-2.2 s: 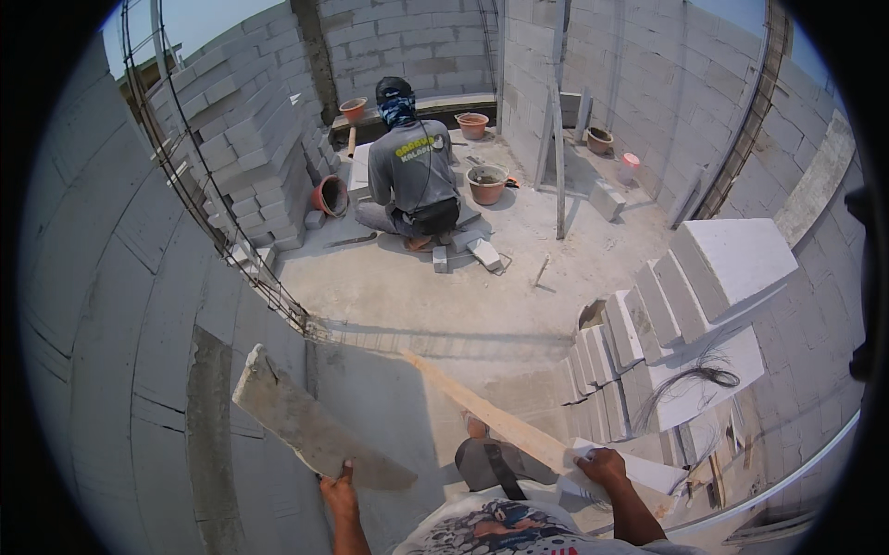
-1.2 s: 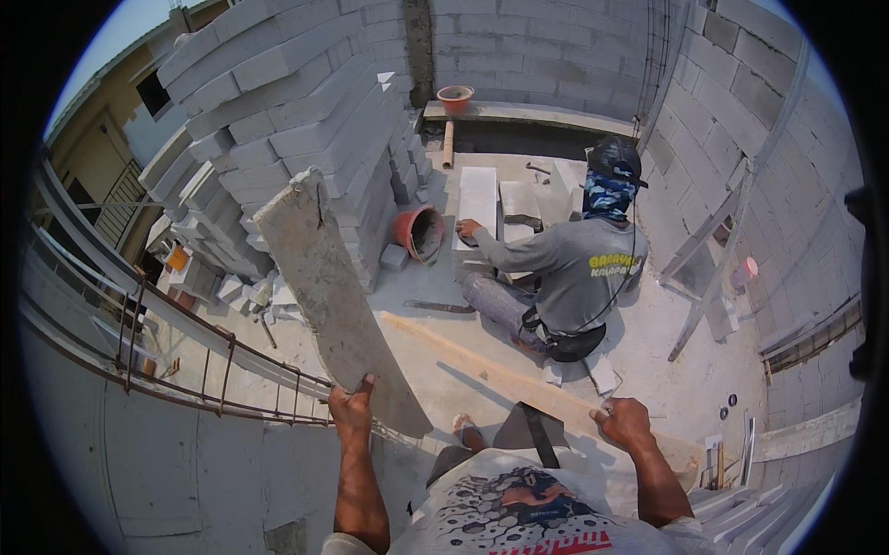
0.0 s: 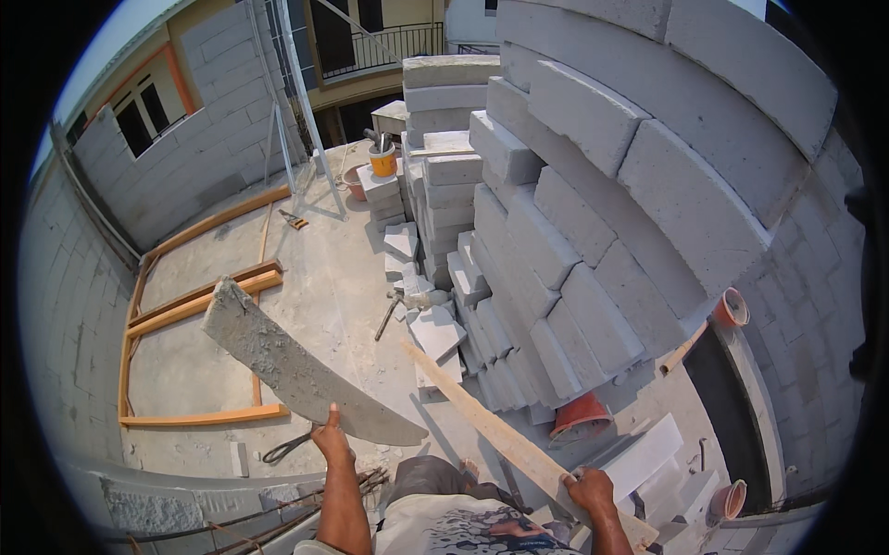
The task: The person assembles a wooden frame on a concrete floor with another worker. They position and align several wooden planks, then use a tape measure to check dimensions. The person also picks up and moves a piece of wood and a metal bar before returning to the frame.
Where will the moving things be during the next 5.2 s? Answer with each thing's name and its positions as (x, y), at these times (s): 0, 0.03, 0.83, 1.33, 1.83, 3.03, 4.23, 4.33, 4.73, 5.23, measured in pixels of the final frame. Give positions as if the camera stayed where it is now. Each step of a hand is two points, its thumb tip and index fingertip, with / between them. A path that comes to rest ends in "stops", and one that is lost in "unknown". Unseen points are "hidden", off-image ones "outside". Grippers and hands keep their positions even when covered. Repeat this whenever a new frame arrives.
wide grey cement-crusted board: (303, 377) (299, 377) (256, 307) (217, 307) (167, 282) (243, 316) hidden hidden (231, 327) (231, 327)
thin light wooden plank: (514, 444) (513, 438) (422, 290) (367, 234) (330, 189) (274, 186) (277, 191) (266, 200) (192, 265) (192, 265)
left hand: (336, 404)/(329, 397) (330, 400)/(324, 394) (270, 295)/(267, 299) (229, 269)/(225, 275) (195, 224)/(192, 234) (182, 282)/(183, 294) (240, 211)/(234, 206) (228, 222)/(222, 218) (181, 257)/(175, 250) (233, 254)/(231, 259)
right hand: (568, 474)/(579, 474) (566, 470)/(576, 471) (466, 322)/(477, 329) (404, 244)/(414, 250) (362, 189)/(369, 191) (289, 179)/(300, 181) (298, 173)/(307, 170) (295, 176)/(304, 174) (283, 191)/(292, 191) (304, 197)/(314, 200)

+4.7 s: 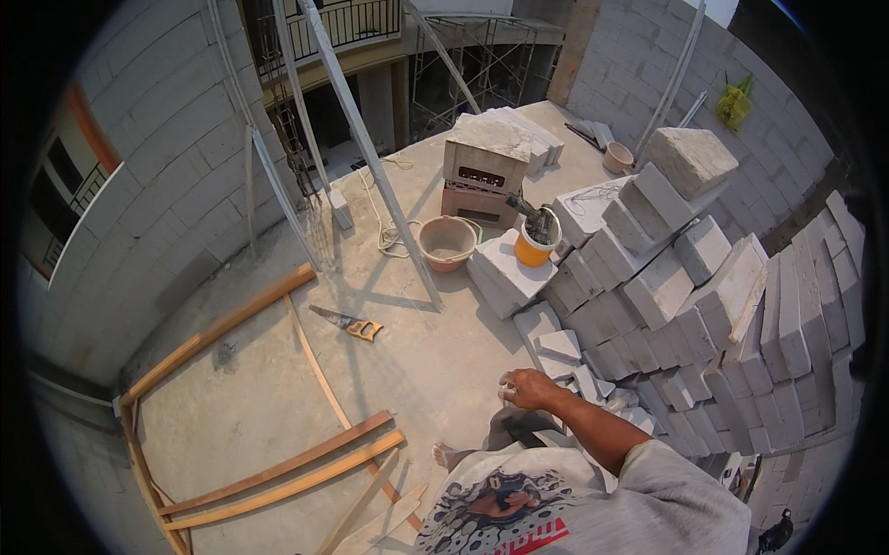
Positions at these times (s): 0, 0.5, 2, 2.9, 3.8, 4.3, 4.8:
left hand: (312, 549)/(296, 551) (376, 482)/(366, 482) (353, 283)/(351, 290) (397, 260)/(392, 261) (560, 336)/(552, 335) (565, 351)/(558, 348) (597, 351)/(590, 349)
right hand: (502, 397)/(505, 383) (527, 385)/(535, 377) (556, 346)/(560, 362) (512, 379)/(512, 392) (492, 531)/(482, 527) (478, 487)/(462, 483) (531, 490)/(519, 490)

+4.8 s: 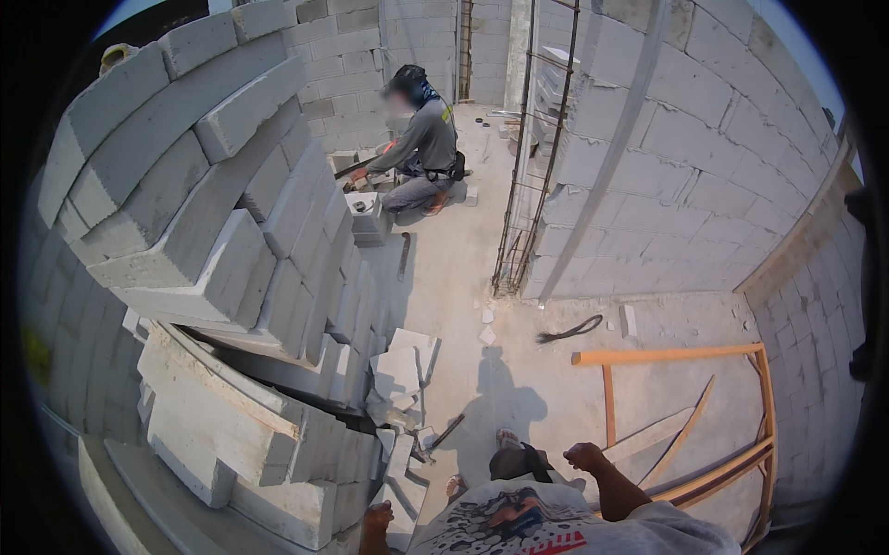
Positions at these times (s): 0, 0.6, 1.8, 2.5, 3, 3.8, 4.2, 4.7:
left hand: (388, 500)/(391, 505) (426, 383)/(421, 384) (404, 173)/(404, 183) (438, 147)/(438, 156) (503, 138)/(499, 145) (541, 125)/(536, 131) (538, 105)/(534, 111) (529, 128)/(527, 133)
right hand: (566, 458)/(570, 461) (599, 340)/(603, 348) (479, 173)/(486, 181) (506, 167)/(508, 177) (553, 209)/(552, 216) (583, 180)/(583, 184) (594, 160)/(594, 162) (601, 155)/(603, 161)

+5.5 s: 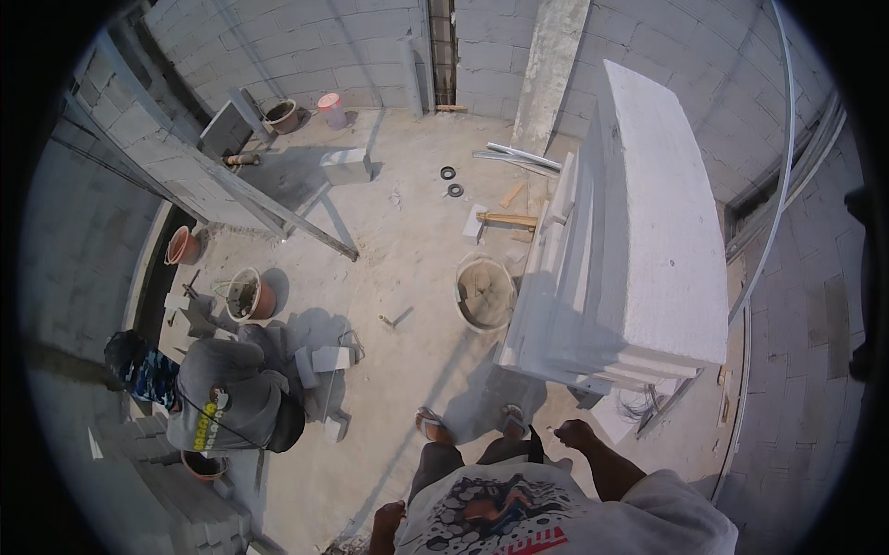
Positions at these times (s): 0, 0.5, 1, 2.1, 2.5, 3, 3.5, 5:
long narrow wooden beam: (511, 219) (511, 219) (511, 219) (511, 219) (511, 219) (567, 226) (562, 192) (567, 175)
stack of scrap formwork boards: hidden hidden (544, 208) (544, 208) (544, 208) (544, 208) (557, 216) (567, 199)
left hand: (401, 505)/(399, 506) (308, 400)/(315, 406) (330, 347)/(331, 360) (361, 201)/(361, 210) (450, 176)/(446, 179) (491, 234)/(494, 230) (497, 187)/(502, 184) (534, 175)/(530, 184)
right hand: (556, 433)/(561, 439) (465, 358)/(474, 361) (462, 280)/(471, 289) (483, 220)/(487, 233) (503, 227)/(499, 236) (518, 259)/(514, 261) (530, 250)/(531, 254) (534, 224)/(533, 231)

